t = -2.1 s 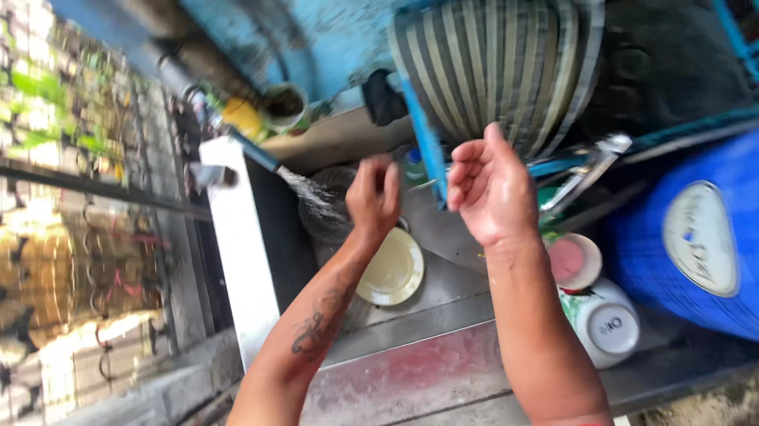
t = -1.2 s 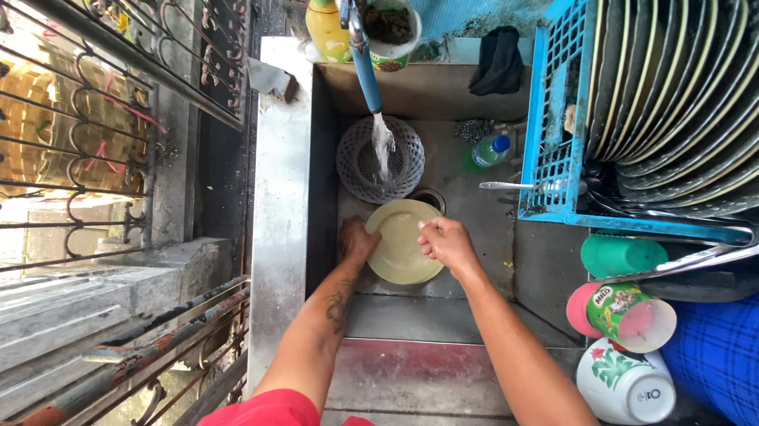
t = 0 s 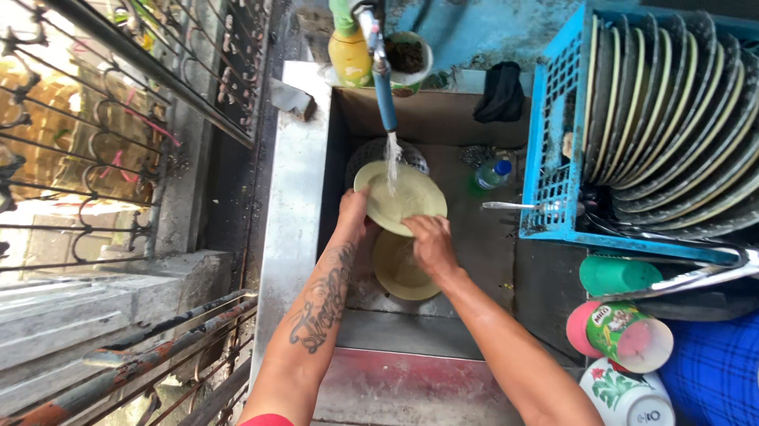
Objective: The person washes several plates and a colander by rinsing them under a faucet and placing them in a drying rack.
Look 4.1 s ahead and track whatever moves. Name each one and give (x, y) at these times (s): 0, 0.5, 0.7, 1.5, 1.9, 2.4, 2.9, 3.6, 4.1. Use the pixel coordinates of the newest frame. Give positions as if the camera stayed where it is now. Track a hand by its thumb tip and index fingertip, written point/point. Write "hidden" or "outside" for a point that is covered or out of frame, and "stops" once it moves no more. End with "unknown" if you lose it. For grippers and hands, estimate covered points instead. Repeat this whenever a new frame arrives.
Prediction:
pale yellow plate: (401, 198) (395, 197) (382, 199) (406, 192) (538, 159) outside (755, 197) outside outside
left hand: (368, 183)/(368, 186) (355, 199)/(351, 200) (355, 216)/(348, 220) (396, 189)/(403, 189) (464, 178)/(482, 169) outside outside (426, 202)/(420, 198) (370, 213)/(374, 219)
right hand: (418, 234)/(403, 221) (433, 189)/(435, 185) (415, 173)/(419, 164) (439, 237)/(445, 239) (574, 231)/(572, 243) outside (702, 212)/(709, 210) (464, 239)/(456, 247) (401, 266)/(403, 265)

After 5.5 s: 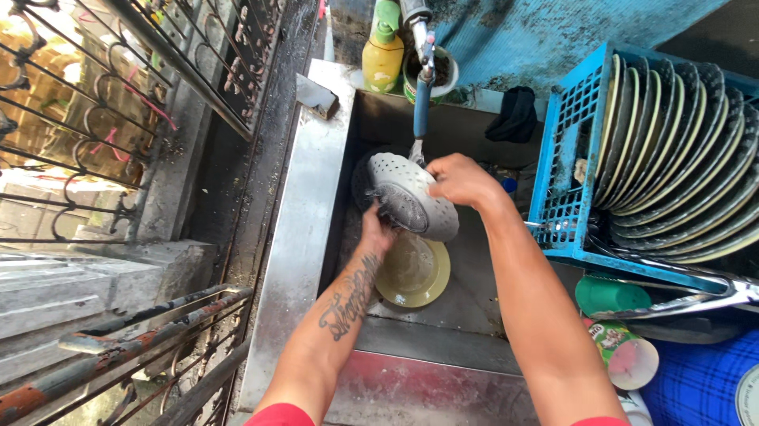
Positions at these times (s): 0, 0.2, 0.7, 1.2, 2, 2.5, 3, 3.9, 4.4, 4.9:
gray perforated plastic colander: (410, 196) (411, 192) (463, 199) (572, 177) outside outside outside hidden hidden hidden
pale yellow plate: (412, 270) (412, 270) (412, 270) (412, 270) (412, 270) (412, 270) (412, 270) (413, 209) (433, 203) (394, 178)
left hand: (379, 197)/(396, 197) (371, 175)/(377, 172) (406, 175)/(407, 168) (483, 198)/(492, 206) outside (717, 242)/(714, 215) (388, 262)/(376, 243) (389, 206)/(387, 198) (400, 200)/(397, 193) (370, 195)/(362, 187)
right hand: (428, 191)/(428, 182) (448, 211)/(449, 208) (482, 220)/(482, 228) (622, 256)/(608, 265) (684, 251)/(687, 246) outside/(719, 288) (466, 230)/(460, 252) (422, 250)/(420, 256) (420, 256)/(425, 221) (407, 229)/(403, 203)

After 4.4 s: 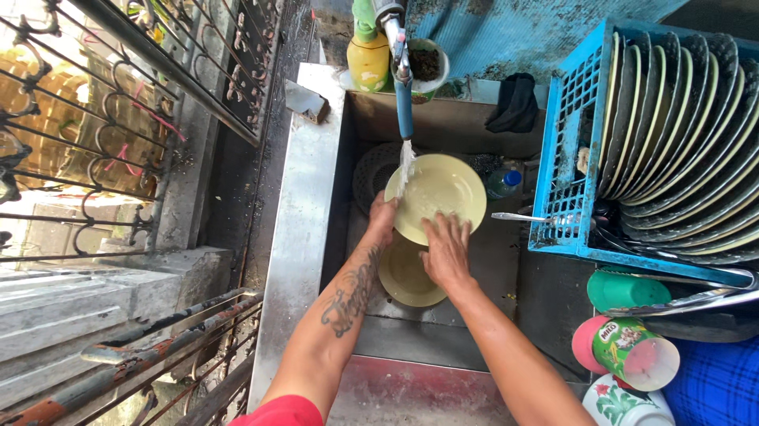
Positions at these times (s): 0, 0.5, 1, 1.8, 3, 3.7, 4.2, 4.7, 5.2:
pale yellow plate: (435, 199) (393, 175) (398, 193) (403, 179) (390, 166) (434, 154) (433, 178) (439, 166) (609, 173)
left hand: (400, 198)/(398, 191) (368, 195)/(360, 187) (366, 195)/(375, 208) (386, 186)/(391, 179) (369, 186)/(376, 182) (398, 171)/(390, 147) (403, 167)/(392, 170) (400, 185)/(392, 153) (531, 198)/(527, 168)
right hand: (421, 254)/(425, 219) (409, 228)/(402, 202) (439, 190)/(433, 186) (424, 204)/(427, 200) (412, 175)/(409, 175) (453, 198)/(453, 190) (453, 216)/(452, 209) (458, 213)/(455, 204) (648, 263)/(636, 259)

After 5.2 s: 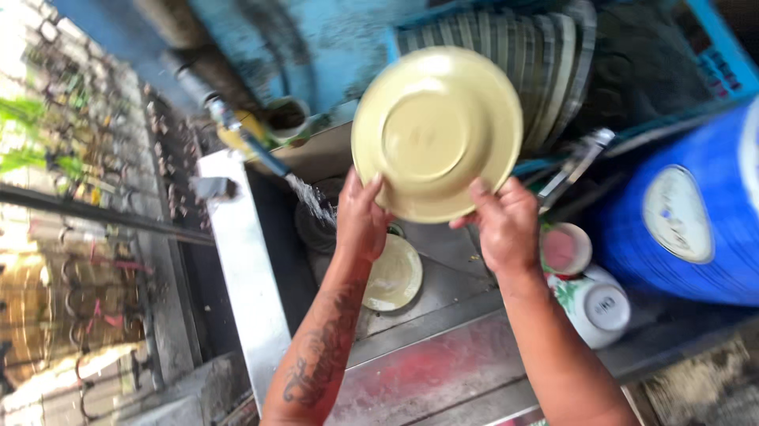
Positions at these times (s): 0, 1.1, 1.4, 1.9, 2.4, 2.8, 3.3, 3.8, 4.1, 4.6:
pale yellow plate: (436, 134) (589, 84) (547, 136) stops
gray perforated plastic colander: hidden hidden (329, 218) (329, 218) (357, 223) (331, 227) (330, 205) (346, 227) (349, 226) (456, 129)
left hand: (386, 180)/(375, 160) (592, 76)/(555, 53) (362, 200)/(361, 196) (328, 252)/(330, 257) (334, 238)/(336, 240) (301, 243)/(324, 246) (310, 212)/(311, 209) (330, 237)/(326, 233) (351, 238)/(381, 239) (386, 180)/(378, 153)
right hand: (475, 184)/(471, 184) (551, 142)/(524, 156) (397, 240)/(396, 251) (364, 299)/(368, 302) (361, 251)/(352, 236) (326, 215)/(331, 214) (346, 213)/(345, 203) (360, 227)/(369, 227) (354, 243)/(363, 242) (514, 173)/(513, 182)

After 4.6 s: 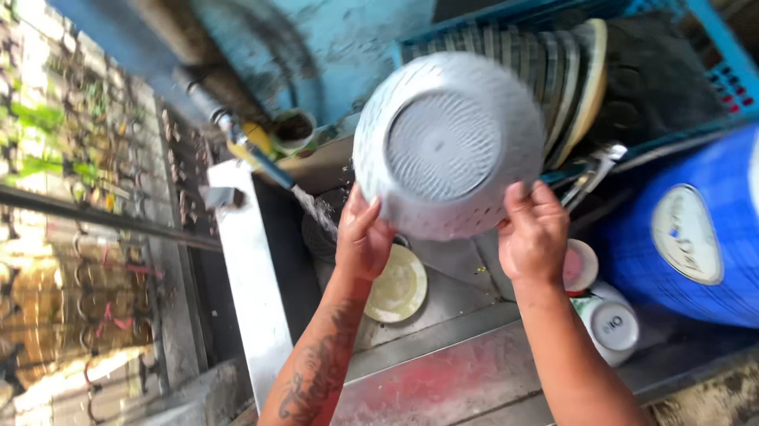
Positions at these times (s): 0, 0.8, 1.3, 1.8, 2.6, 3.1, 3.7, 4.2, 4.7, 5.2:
gray perforated plastic colander: (448, 144) (587, 87) (621, 93) hidden hidden hidden hidden hidden hidden hidden
pale yellow plate: (393, 284) (393, 284) (393, 284) (393, 282) (364, 233) (335, 211) (341, 225) (349, 222) (337, 230) (339, 231)
left hand: (380, 192)/(374, 165) (599, 61)/(602, 46) (526, 150)/(513, 122) (371, 290)/(351, 280) (334, 243)/(331, 238) (287, 226)/(291, 223) (290, 230)/(298, 229) (298, 227)/(302, 223) (296, 244)/(308, 250) (330, 252)/(343, 248)
right hand: (507, 188)/(505, 196) (541, 163)/(551, 165) (470, 204)/(458, 210) (399, 282)/(403, 280) (376, 265)/(378, 257) (328, 245)/(326, 221) (350, 269)/(329, 249) (306, 246)/(315, 226) (344, 195)/(345, 205) (302, 207)/(317, 208)

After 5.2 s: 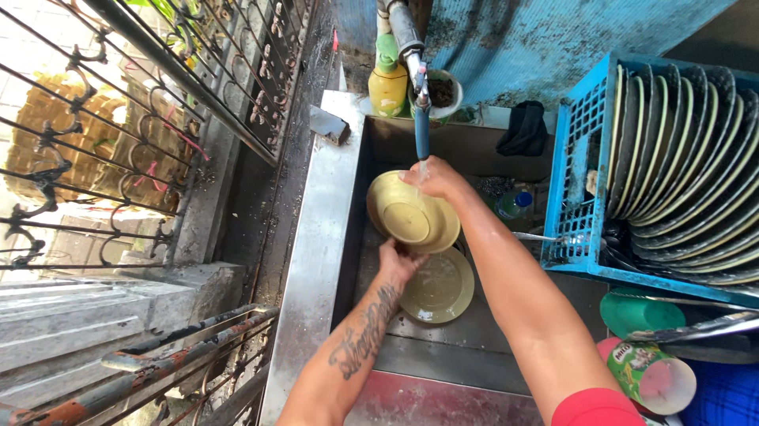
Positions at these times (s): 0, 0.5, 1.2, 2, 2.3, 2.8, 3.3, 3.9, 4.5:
pale yellow plate: (412, 213) (456, 215) (487, 231) outside outside outside hidden hidden hidden
gray perforated plastic colander: (399, 200) (399, 200) (399, 200) (399, 200) (399, 200) (399, 200) (399, 200) (399, 200) (456, 248)
left hand: (395, 230)/(405, 231) (404, 202)/(412, 208) (449, 225)/(475, 239) outside outside outside (413, 222)/(402, 216) (375, 218)/(377, 222) (410, 224)/(413, 225)
right hand: (399, 176)/(409, 183) (468, 234)/(473, 241) (526, 267)/(531, 281) outside outside outside (473, 276)/(470, 290) (428, 282)/(426, 291) (428, 227)/(446, 201)

